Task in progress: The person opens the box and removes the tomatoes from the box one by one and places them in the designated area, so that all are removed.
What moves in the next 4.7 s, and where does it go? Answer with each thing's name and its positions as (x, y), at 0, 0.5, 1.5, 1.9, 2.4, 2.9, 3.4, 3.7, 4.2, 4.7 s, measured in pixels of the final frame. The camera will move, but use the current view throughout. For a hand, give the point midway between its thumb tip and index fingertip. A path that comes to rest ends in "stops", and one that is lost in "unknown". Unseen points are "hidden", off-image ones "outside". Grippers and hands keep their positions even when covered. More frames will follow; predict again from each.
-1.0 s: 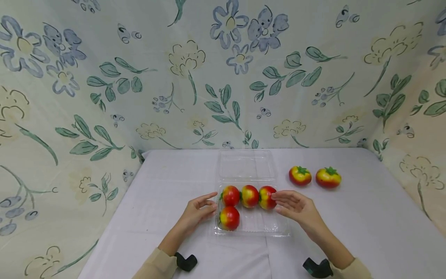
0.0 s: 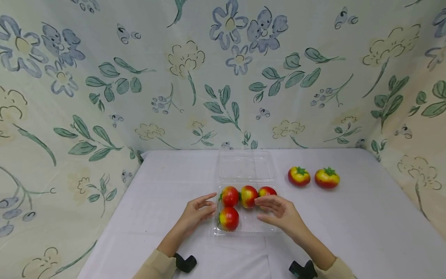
right hand: (262, 210) (251, 212) (235, 215) stops

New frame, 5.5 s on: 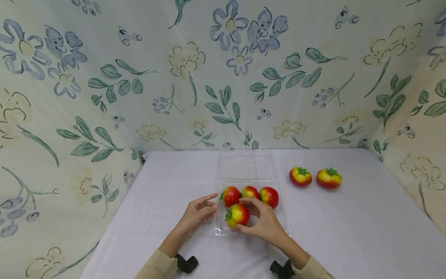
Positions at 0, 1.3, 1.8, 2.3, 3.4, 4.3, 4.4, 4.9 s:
red and yellow tomato: (238, 216) (251, 206) (257, 202) (265, 199) (283, 194) (300, 190) (302, 190) (313, 189)
right hand: (241, 216) (258, 207) (264, 202) (273, 198) (292, 194) (312, 190) (313, 190) (324, 190)

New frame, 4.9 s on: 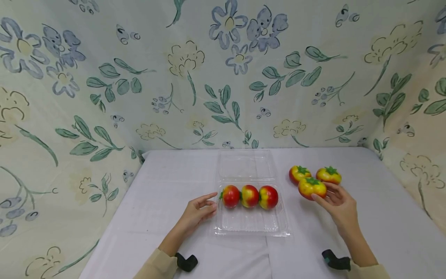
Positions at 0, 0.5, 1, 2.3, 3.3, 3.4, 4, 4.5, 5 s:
red and yellow tomato: (312, 188) (323, 186) (331, 185) (355, 180) (358, 177) (358, 177) (357, 177) stops
right hand: (323, 189) (335, 187) (343, 186) (366, 181) (370, 177) (370, 177) (368, 177) stops

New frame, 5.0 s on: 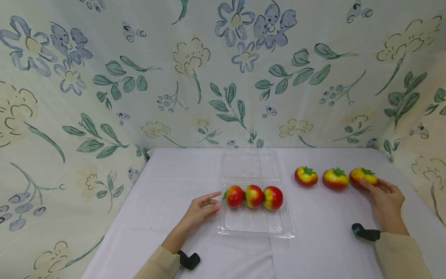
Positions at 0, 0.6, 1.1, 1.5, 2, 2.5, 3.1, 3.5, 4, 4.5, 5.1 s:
right hand: (376, 179) (375, 180) (375, 181) (374, 182) (381, 181) (376, 177) (369, 179) (358, 181) (345, 185) (320, 187) (299, 187)

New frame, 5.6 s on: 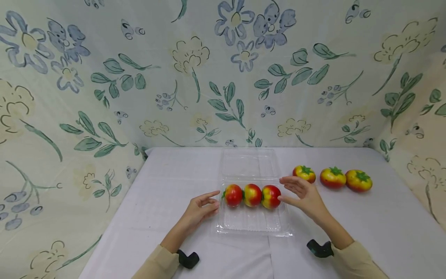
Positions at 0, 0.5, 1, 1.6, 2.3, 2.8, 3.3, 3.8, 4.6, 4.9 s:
right hand: (285, 188) (279, 191) (276, 192) (275, 194) (273, 197) (274, 198) (276, 197) (277, 196) (282, 193) (285, 192)

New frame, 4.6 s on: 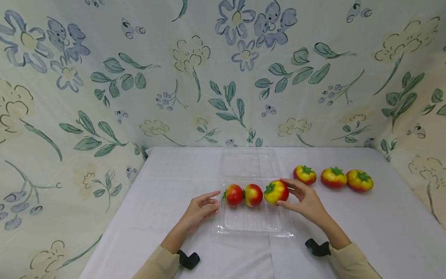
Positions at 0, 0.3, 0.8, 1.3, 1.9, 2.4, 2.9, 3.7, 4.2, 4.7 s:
red and yellow tomato: (277, 193) (279, 192) (284, 191) (290, 191) (298, 192) (303, 193) (306, 196) (308, 200) stops
right hand: (283, 192) (286, 191) (292, 190) (300, 191) (308, 191) (314, 192) (317, 195) (319, 198) (319, 200) (319, 201)

